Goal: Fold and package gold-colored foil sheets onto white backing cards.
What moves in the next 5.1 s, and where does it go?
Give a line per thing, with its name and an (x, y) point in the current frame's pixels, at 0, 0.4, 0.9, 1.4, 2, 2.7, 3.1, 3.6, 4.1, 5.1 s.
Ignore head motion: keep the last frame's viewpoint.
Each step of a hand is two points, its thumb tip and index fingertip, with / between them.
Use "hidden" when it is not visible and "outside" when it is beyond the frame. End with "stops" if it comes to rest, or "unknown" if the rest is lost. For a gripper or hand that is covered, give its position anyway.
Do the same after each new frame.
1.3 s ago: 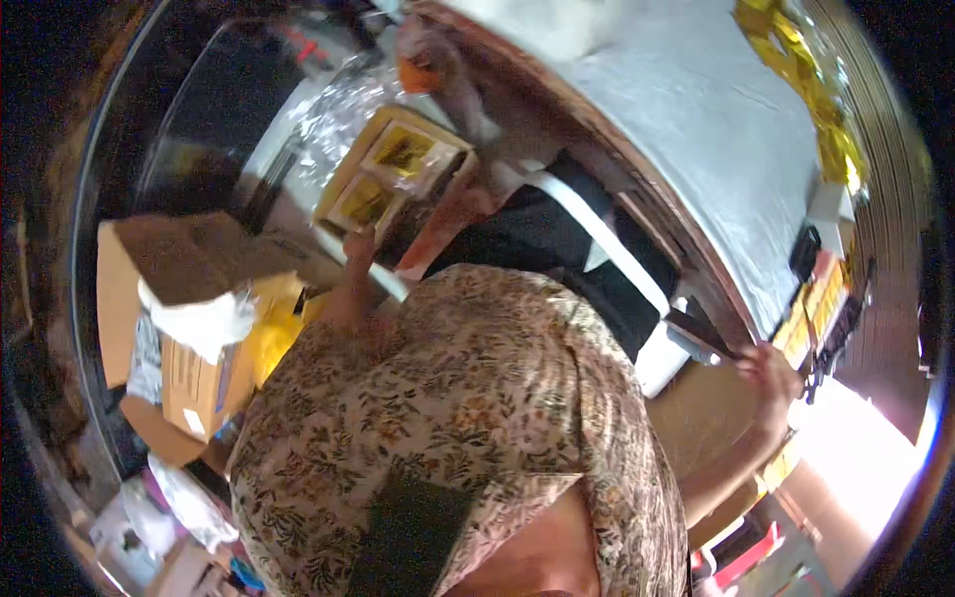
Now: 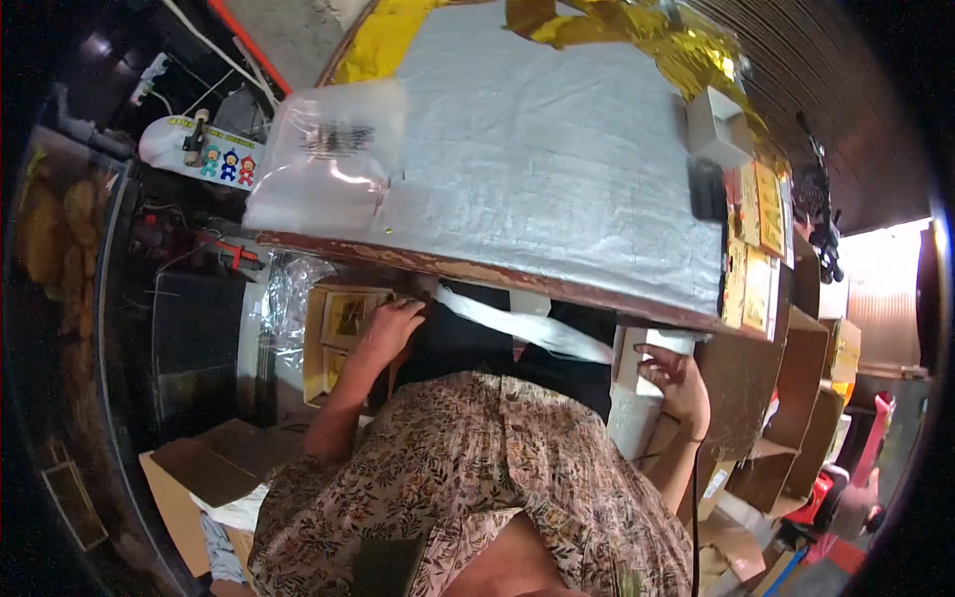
long white strip bundle: (522, 325) (538, 324) (514, 325) (553, 358) (524, 147) (540, 173) (543, 153) (526, 154) (506, 239) (510, 244)
left hand: (423, 314)/(426, 296) (486, 315)/(487, 284) (462, 313)/(464, 314) (364, 321)/(359, 310) (212, 128)/(217, 115) (228, 155)/(229, 124) (467, 175)/(468, 161) (484, 175)/(476, 169) (467, 196)/(458, 199) (478, 202)/(471, 201)
right hand: (639, 374)/(639, 349) (614, 337)/(616, 317) (562, 355)/(564, 348) (741, 384)/(738, 388) (817, 293)/(809, 286) (808, 296)/(807, 286) (646, 193)/(647, 183) (560, 202)/(566, 155) (545, 232)/(572, 175) (557, 232)/(564, 191)

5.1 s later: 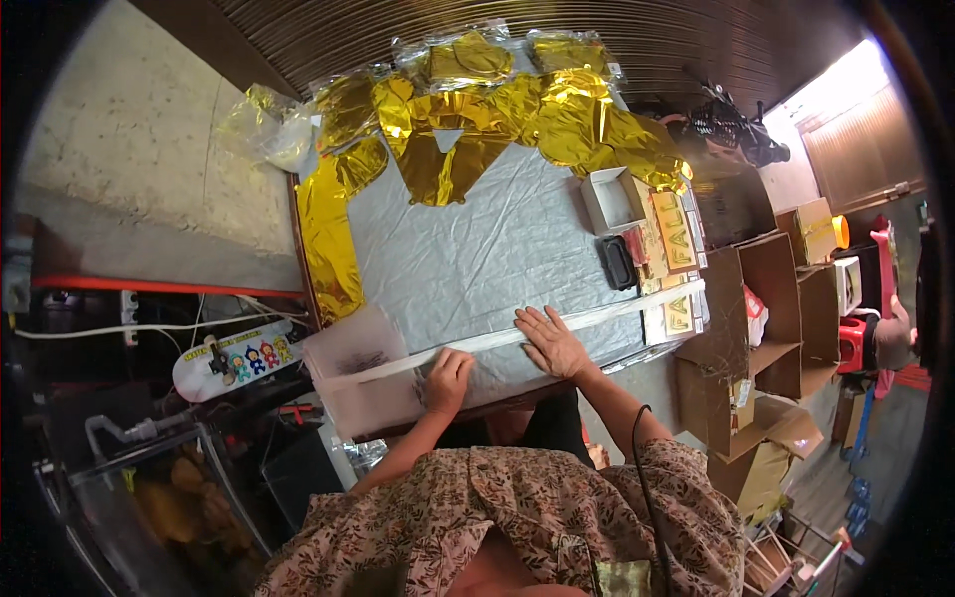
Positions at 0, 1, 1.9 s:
long white strip bundle: (500, 339) (500, 312) (547, 309)
left hand: (470, 359)/(466, 360) (471, 351)/(470, 347) (433, 367)/(432, 358)
right hand: (526, 350)/(518, 322) (539, 332)/(524, 307) (463, 352)/(465, 346)

